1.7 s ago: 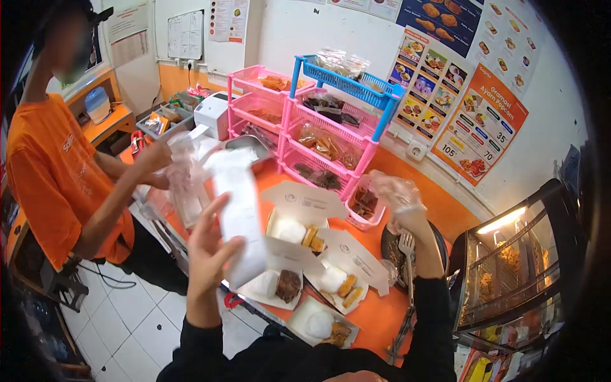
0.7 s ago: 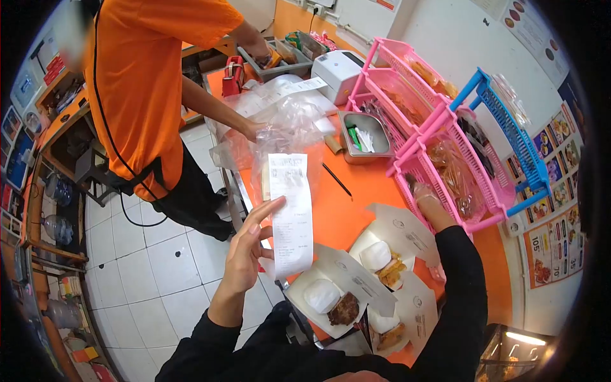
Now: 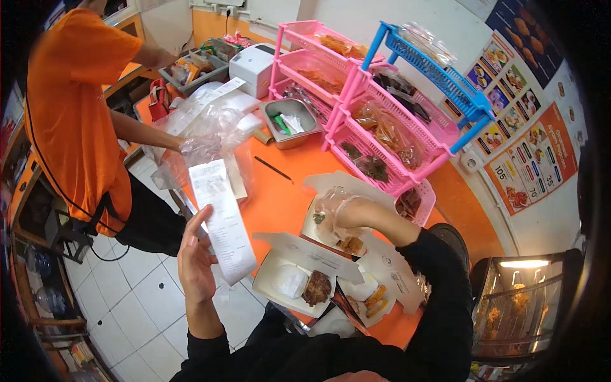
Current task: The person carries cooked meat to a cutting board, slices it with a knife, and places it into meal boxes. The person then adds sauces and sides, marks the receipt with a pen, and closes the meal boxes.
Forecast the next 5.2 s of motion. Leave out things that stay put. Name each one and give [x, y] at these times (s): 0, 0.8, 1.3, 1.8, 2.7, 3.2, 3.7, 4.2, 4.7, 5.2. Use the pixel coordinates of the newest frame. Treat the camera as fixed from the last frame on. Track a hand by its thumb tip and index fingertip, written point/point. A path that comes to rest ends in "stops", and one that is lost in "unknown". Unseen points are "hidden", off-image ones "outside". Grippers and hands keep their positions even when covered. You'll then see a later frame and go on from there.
white paper receipt: [222, 220] [205, 227] [205, 226] [222, 226] [227, 232] [208, 240] [206, 250] [234, 241] [234, 247] [251, 265]
meal box with rice and grilled meat: [297, 281] [297, 281] [297, 281] [297, 281] [297, 281] [297, 281] [297, 281] [297, 281] [297, 281] [303, 265]
clear cup of yellow sauce: [418, 286] [418, 286] [418, 286] [418, 289] [418, 293] [436, 245] [277, 170] [280, 165] stops
green sambal packet: [319, 218] [335, 221] [335, 221] [335, 221] [335, 221] hidden hidden hidden hidden hidden
dark sauce packet: hidden [416, 105] [424, 100] [350, 186] [318, 173] stops
left hand: [190, 239]/[206, 209] [178, 245]/[187, 216] [180, 245]/[190, 216] [198, 246]/[205, 215] [201, 245]/[208, 220] [184, 258]/[191, 226] [171, 264]/[191, 227] [198, 251]/[219, 220] [219, 256]/[222, 232] [211, 282]/[233, 239]
right hand: [327, 219]/[328, 212] [419, 103]/[423, 105] [430, 98]/[433, 96] [356, 196]/[357, 172] [424, 309]/[428, 269] [437, 266]/[437, 227] [273, 198]/[264, 157] [311, 237]/[308, 210] [388, 271]/[393, 248] [325, 230]/[329, 223]

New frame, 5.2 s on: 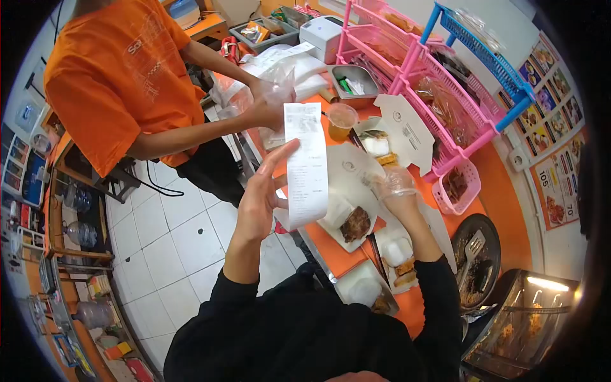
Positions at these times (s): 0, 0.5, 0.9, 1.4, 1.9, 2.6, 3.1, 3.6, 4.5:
white paper receipt: [305, 164] [315, 156] [310, 152] [304, 139] [301, 143] [261, 157] [329, 154] [317, 158] [268, 167]
meal box with rice and grilled meat: [347, 212] [344, 176] stops
green sambal packet: hidden hidden hidden hidden [490, 162] [328, 151] stops
brown sauce packet: hidden hidden hidden hidden hidden hidden [504, 62] [517, 71] hidden
left hand: [267, 165]/[294, 143] [280, 159]/[299, 139] [278, 152]/[295, 136] [275, 139]/[293, 127] [271, 144]/[289, 128] [230, 159]/[245, 142] [326, 149]/[324, 148] [307, 153]/[309, 152] [247, 167]/[257, 159]
right hand: [374, 176]/[379, 172] [427, 153]/[432, 142] [454, 176]/[455, 174] [455, 165]/[455, 162] [502, 165]/[494, 156] [459, 52]/[460, 43] [515, 62]/[519, 62] [517, 65]/[519, 72] [486, 34]/[485, 37]

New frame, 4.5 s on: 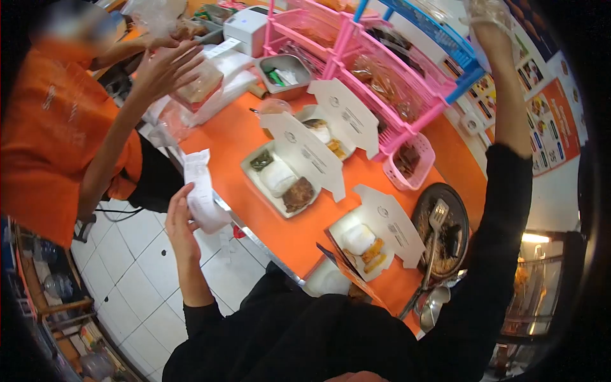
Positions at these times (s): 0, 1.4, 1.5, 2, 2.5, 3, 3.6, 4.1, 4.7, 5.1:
white paper receipt: [202, 191] [286, 156] [292, 154] [229, 165] [216, 179] [232, 176] [225, 194] [188, 216] [277, 215] [318, 298]
green sambal packet: hidden hidden hidden hidden hidden hidden hidden hidden [386, 237] [357, 304]
left hand: [180, 199]/[189, 185] [275, 159]/[271, 124] [263, 148]/[273, 118] [199, 172]/[212, 149] [189, 182]/[193, 163] [208, 176]/[214, 157] [195, 199]/[207, 175] [165, 224]/[171, 202] [254, 219]/[263, 194] [301, 304]/[314, 276]
right hand: [434, 5]/[432, 9] [306, 215]/[305, 184] [306, 209]/[305, 195] [438, 155]/[438, 159] [385, 148]/[386, 146] [401, 146]/[403, 139] [401, 146]/[402, 143] [401, 134]/[403, 128] [388, 243]/[398, 231] [358, 306]/[363, 292]

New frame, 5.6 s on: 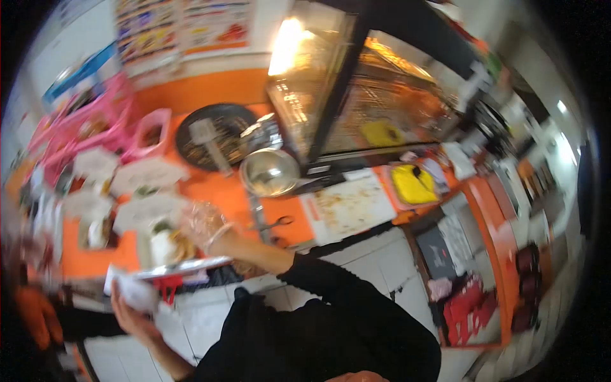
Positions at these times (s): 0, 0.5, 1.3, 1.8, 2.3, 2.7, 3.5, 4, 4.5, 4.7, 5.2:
white paper receipt: [132, 289] [191, 183] [394, 162] [398, 163] [368, 160] [232, 293] [157, 339] [354, 175] [404, 167] [400, 165] [364, 172]
small black scoop: [417, 174] [420, 166] [433, 170] [430, 174] [429, 172] [328, 182] [164, 211] [428, 166] [419, 175] [425, 173] [427, 156]
left hand: [122, 299]/[114, 283] [178, 190]/[172, 176] [415, 183]/[406, 167] [415, 183]/[407, 167] [384, 177]/[362, 163] [264, 306]/[220, 315] [190, 334]/[158, 342] [387, 190]/[391, 174] [416, 185]/[414, 169] [416, 185]/[412, 170] [369, 189]/[361, 171]
right hand: [188, 236]/[181, 223] [416, 183]/[420, 176] [425, 176]/[430, 176] [424, 184]/[422, 180] [427, 179]/[425, 179] [333, 199]/[323, 199] [177, 215]/[169, 208] [422, 175]/[424, 169] [415, 185]/[417, 178] [420, 177]/[422, 178] [431, 154]/[427, 160]

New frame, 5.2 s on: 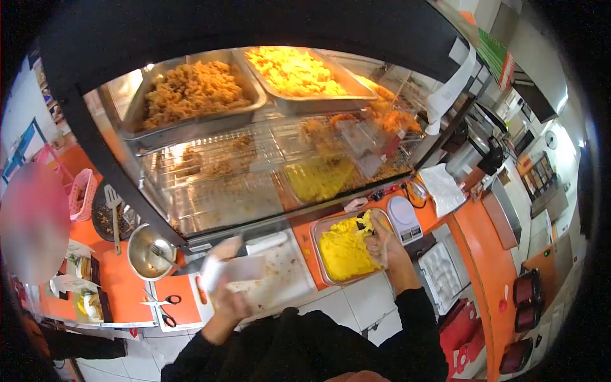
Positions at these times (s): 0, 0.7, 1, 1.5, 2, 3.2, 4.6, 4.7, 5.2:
white paper receipt: [229, 270] [87, 366] hidden [48, 295] [56, 316] [63, 250] stops
meal box with rice and fried chicken: [91, 306] [91, 306] [91, 306] [91, 306] [89, 310] [78, 300] stops
small black scoop: [364, 224] [340, 225] [173, 260] [40, 257] [53, 261] [277, 296] hidden hidden hidden
left hand: [236, 292]/[218, 273] [102, 358]/[84, 358] unknown
right hand: [375, 216]/[368, 226] [350, 218]/[341, 236] [182, 244]/[182, 278] [43, 248]/[50, 256] [67, 269]/[55, 251] [239, 276]/[269, 260] [245, 225]/[255, 216] [151, 225]/[162, 214] [26, 247]/[25, 241]

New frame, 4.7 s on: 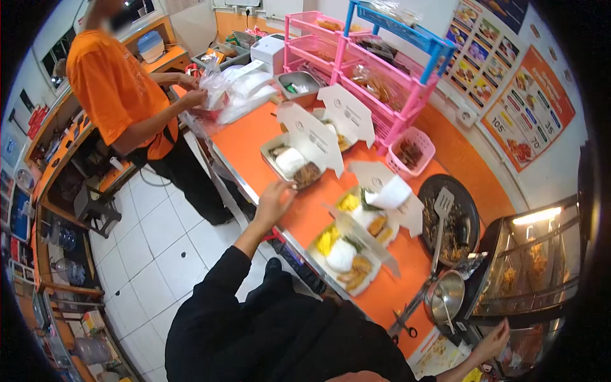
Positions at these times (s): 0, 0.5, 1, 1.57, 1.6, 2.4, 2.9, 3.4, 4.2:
white paper receipt: [390, 193] [390, 193] [390, 193] [387, 175] [375, 164] [236, 161] [235, 159] [234, 157] hidden
black pen: hidden [275, 117] [306, 126] [407, 168] [404, 168] [238, 146] [239, 147] [237, 150] [243, 158]
left hand: [292, 192]/[290, 181] [270, 119]/[271, 117] [320, 123]/[324, 110] [381, 171]/[390, 151] [371, 161]/[380, 140] [240, 171]/[227, 144] stops
right hand: [503, 326]/[505, 323] [400, 153]/[402, 142] [342, 138]/[339, 110] [447, 179]/[429, 169] [447, 182]/[426, 170] [236, 150]/[237, 150] [237, 154]/[238, 154] [236, 158]/[237, 158] [240, 165]/[241, 165]

